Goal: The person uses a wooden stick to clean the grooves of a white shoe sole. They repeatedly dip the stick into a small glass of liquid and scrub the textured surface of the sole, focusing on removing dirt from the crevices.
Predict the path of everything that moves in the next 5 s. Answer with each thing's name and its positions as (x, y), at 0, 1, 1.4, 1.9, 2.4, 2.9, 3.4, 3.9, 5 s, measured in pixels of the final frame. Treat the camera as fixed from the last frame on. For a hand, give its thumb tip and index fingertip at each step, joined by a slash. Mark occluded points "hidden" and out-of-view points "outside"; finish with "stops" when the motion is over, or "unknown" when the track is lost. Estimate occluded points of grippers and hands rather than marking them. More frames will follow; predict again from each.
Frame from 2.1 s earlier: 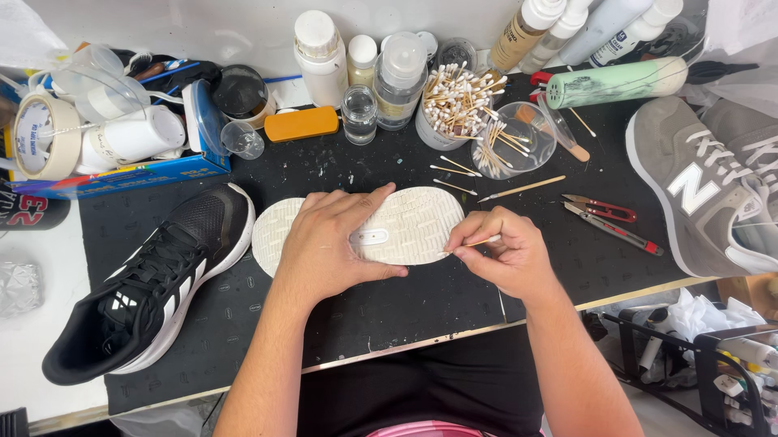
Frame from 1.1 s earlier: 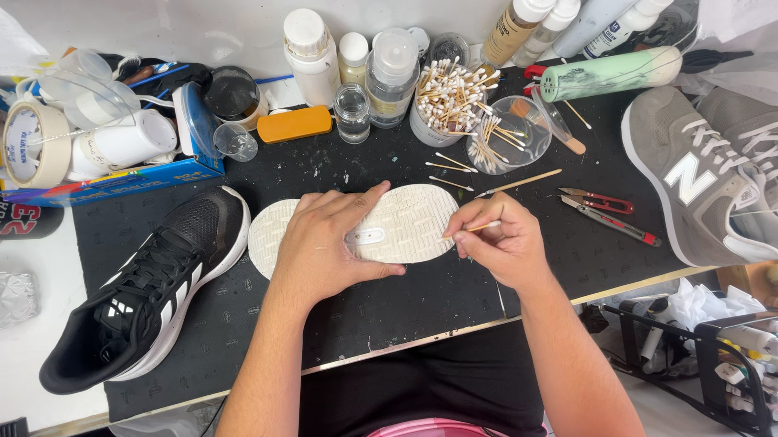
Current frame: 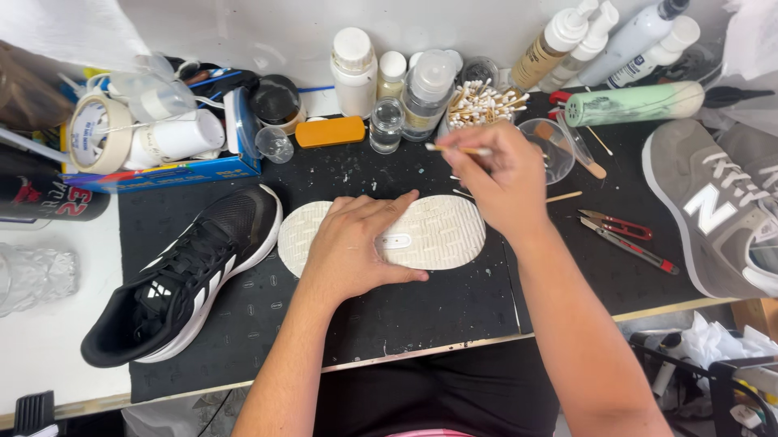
wooden cotton swab: (459, 149) (503, 245) (495, 240) (496, 249) (495, 252) (494, 247) (498, 246) (500, 246) (504, 234)
right hand: (452, 154)/(462, 148) (495, 252)/(512, 243) (481, 248)/(498, 240) (479, 254)/(498, 249) (481, 256)/(503, 251) (479, 254)/(499, 249) (481, 253)/(501, 247) (484, 252)/(505, 246) (488, 239)/(508, 233)

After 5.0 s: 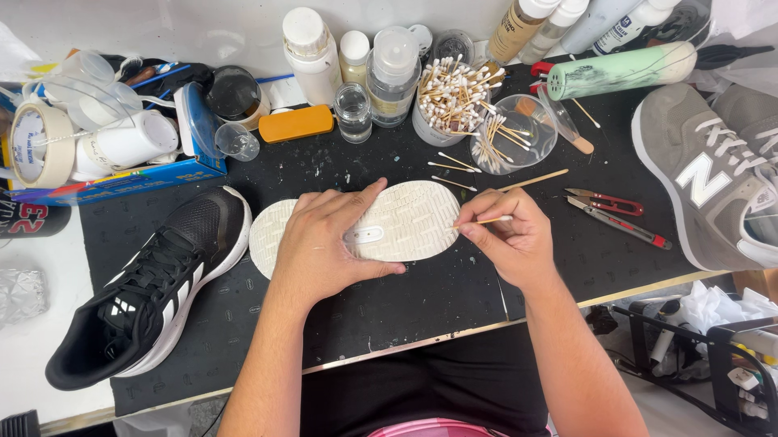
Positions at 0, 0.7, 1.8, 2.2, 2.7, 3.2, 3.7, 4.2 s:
wooden cotton swab: (483, 221) (487, 226) (491, 230) (473, 251) (469, 252) (395, 124) (403, 124) (459, 252)
right hand: (467, 227)/(487, 219) (474, 233)/(494, 224) (477, 234)/(497, 227) (470, 253)/(478, 255) (465, 257)/(463, 249) (395, 128)/(397, 122) (409, 134)/(402, 121) (456, 259)/(459, 246)

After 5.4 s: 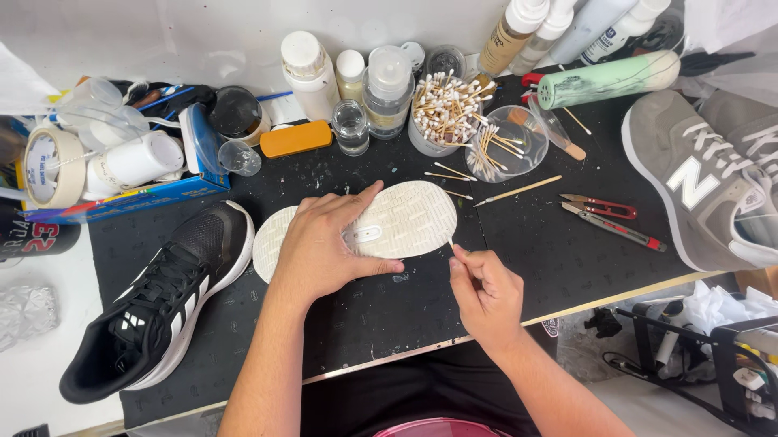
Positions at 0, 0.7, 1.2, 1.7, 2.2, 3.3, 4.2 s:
sneaker with white textured sole: (355, 231) (352, 251) (357, 232) (353, 239) (358, 241) (347, 240) (268, 245)
wooden cotton swab: (459, 255) (485, 222) (479, 207) (482, 195) (470, 104) hidden hidden
left hand: (400, 278)/(378, 184) (390, 291)/(372, 202) (322, 294)/(262, 233) (329, 291)/(264, 258) (333, 289)/(272, 257) (354, 284)/(322, 202) (301, 285)/(277, 205)
right hand: (454, 259)/(454, 255) (479, 230)/(477, 224) (475, 216)/(471, 213) (482, 201)/(484, 195) (454, 119)/(471, 95) (463, 184)/(463, 168) (380, 197)/(366, 180)

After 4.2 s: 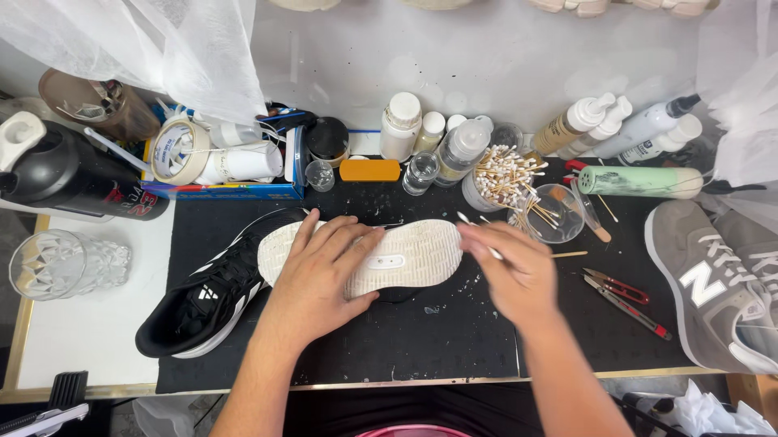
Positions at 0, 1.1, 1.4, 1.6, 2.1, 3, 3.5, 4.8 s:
sneaker with white textured sole: (362, 257) (378, 265) (386, 262) stops
wooden cotton swab: (480, 235) (463, 220) (470, 170) (460, 163) (458, 168) (469, 268) stops
left hand: (376, 300)/(382, 227) (386, 308)/(384, 224) (401, 287)/(389, 236) (399, 290)/(389, 238) (401, 288)/(390, 237) (394, 266)/(391, 235) (393, 263)/(389, 234) (387, 245)/(387, 234)
right hand: (470, 245)/(463, 228) (444, 216)/(441, 200) (462, 170)/(467, 159) (451, 163)/(457, 159) (449, 167)/(454, 168) (463, 271)/(471, 268) (467, 270)/(477, 271) (458, 267)/(468, 271)

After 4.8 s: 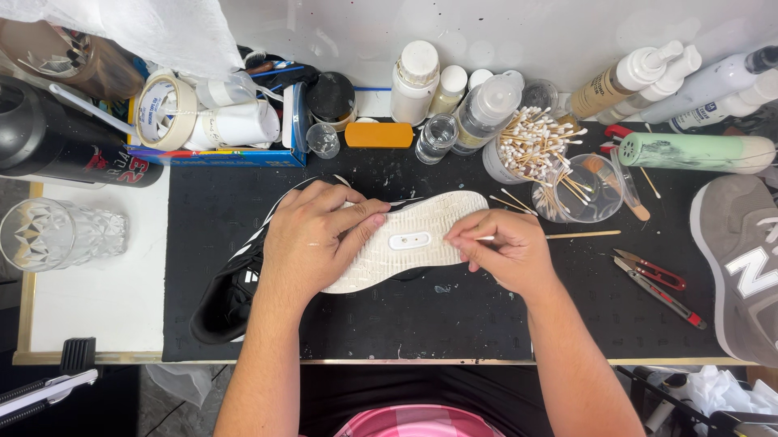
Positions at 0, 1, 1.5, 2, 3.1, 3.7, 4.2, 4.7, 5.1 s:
wooden cotton swab: (472, 239) (491, 214) (457, 141) (482, 240) (474, 240) (492, 167) (480, 155) (471, 248) (468, 240)
left hand: (383, 222)/(383, 209) (386, 225)/(384, 212) (386, 225)/(384, 212) (385, 224)/(384, 211) (390, 229)/(385, 211) (413, 284)/(426, 204) (416, 284)/(430, 198) (418, 281)/(427, 191) (420, 277)/(427, 189)
right hand: (460, 241)/(470, 245) (474, 213)/(483, 215) (449, 138)/(458, 138) (478, 241)/(488, 240) (466, 241)/(479, 242) (486, 168)/(490, 166) (470, 163)/(473, 155) (459, 254)/(455, 244) (454, 248)/(453, 235)

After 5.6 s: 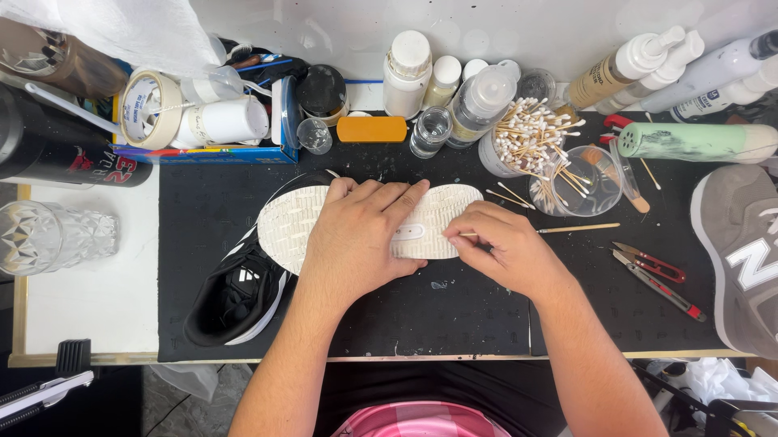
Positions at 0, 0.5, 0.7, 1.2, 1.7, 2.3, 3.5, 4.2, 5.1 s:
wooden cotton swab: (467, 235) (468, 232) (469, 236) (470, 239) (470, 240) (468, 238) (490, 218) (472, 231) (474, 231)
right hand: (457, 246)/(451, 230) (456, 244)/(452, 230) (456, 245)/(452, 233) (457, 247)/(452, 237) (456, 245)/(452, 235) (456, 244)/(452, 234) (475, 219)/(467, 214) (457, 237)/(457, 227) (457, 241)/(458, 233)

